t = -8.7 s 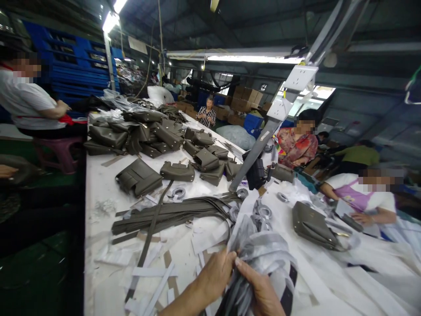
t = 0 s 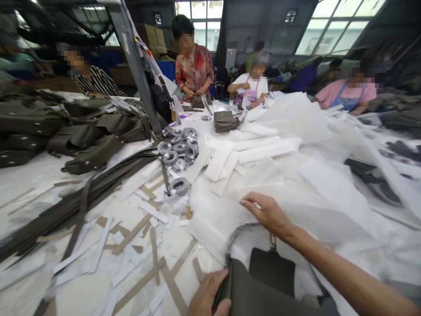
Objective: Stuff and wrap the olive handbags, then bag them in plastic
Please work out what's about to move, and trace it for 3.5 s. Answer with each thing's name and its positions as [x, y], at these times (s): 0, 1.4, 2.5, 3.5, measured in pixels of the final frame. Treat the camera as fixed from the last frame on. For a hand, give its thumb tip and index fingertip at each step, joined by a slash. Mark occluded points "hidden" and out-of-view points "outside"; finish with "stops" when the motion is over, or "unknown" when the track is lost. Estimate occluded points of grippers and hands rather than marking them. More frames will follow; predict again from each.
right hand: [242, 201]/[240, 205] outside outside outside

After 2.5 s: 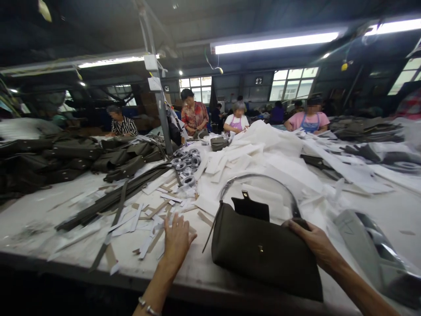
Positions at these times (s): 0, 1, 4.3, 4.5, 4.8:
olive handbag: [263, 252] [250, 259] hidden hidden [235, 243]
left hand: [199, 231]/[195, 225] [213, 237]/[211, 218] unknown
right hand: [287, 221]/[286, 226] [255, 311]/[239, 261] [266, 177]/[268, 185] [263, 163]/[266, 165] [254, 248]/[240, 243]

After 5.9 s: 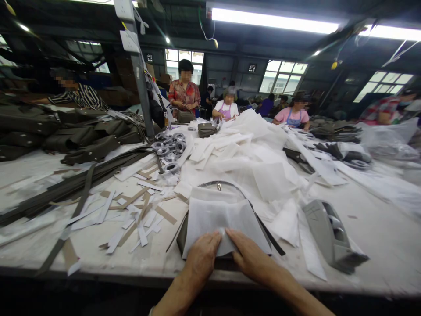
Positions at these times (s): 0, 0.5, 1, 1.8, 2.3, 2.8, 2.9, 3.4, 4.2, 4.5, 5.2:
folded white foam strip: [214, 195] [214, 195] [214, 195] [214, 195] [213, 199] [220, 187] [248, 183] [278, 197] stops
left hand: [211, 244]/[222, 234] [222, 245]/[224, 244] [220, 246]/[225, 240] [224, 256]/[226, 243] [230, 256]/[228, 246] [231, 265]/[231, 242] [231, 265]/[231, 243] [233, 270]/[230, 245] [214, 221]/[217, 218] [213, 221]/[217, 217] [219, 222]/[212, 213]
right hand: [234, 254]/[224, 234] [229, 245]/[223, 245] [226, 238]/[227, 242] [229, 225]/[224, 223] [222, 202]/[217, 198] [227, 187]/[227, 187] [235, 187]/[231, 184] [255, 206]/[244, 198] [223, 221]/[218, 218] [216, 218]/[219, 217] [220, 206]/[223, 212]

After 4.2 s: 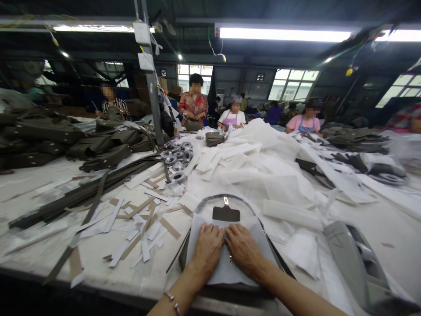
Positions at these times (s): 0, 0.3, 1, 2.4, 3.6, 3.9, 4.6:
white tissue sheet: [229, 252] [227, 253] [230, 256] [232, 260] [232, 261] [231, 265] [227, 262]
left hand: [220, 239]/[224, 236] [219, 240]/[224, 234] [226, 241]/[218, 230] [226, 238]/[218, 232] [217, 231]/[217, 231] [208, 230]/[214, 224] [229, 270]/[237, 270]
right hand: [229, 240]/[225, 236] [222, 236]/[226, 235] [227, 222]/[230, 229] [233, 225]/[231, 215] [240, 218]/[236, 225] [229, 232]/[239, 240] [228, 236]/[233, 237]

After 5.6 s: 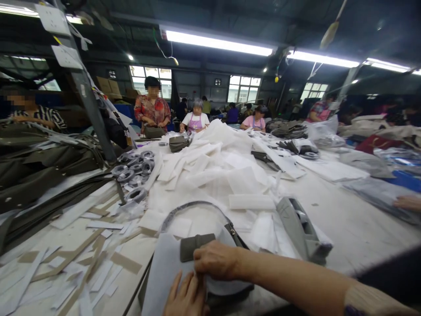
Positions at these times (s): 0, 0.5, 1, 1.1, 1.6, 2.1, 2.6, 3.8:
white tissue sheet: [187, 272] [192, 272] [197, 271] [196, 273] [193, 269] [191, 271] [196, 269] hidden
folded white foam strip: [251, 202] [251, 202] [251, 203] [248, 204] [191, 269] [199, 279] [200, 279] hidden
right hand: [202, 272]/[203, 274] [199, 267]/[202, 262] [259, 212]/[251, 201] [259, 210]/[251, 202] [210, 258]/[194, 249] [209, 286]/[198, 266] [227, 258]/[236, 253] outside

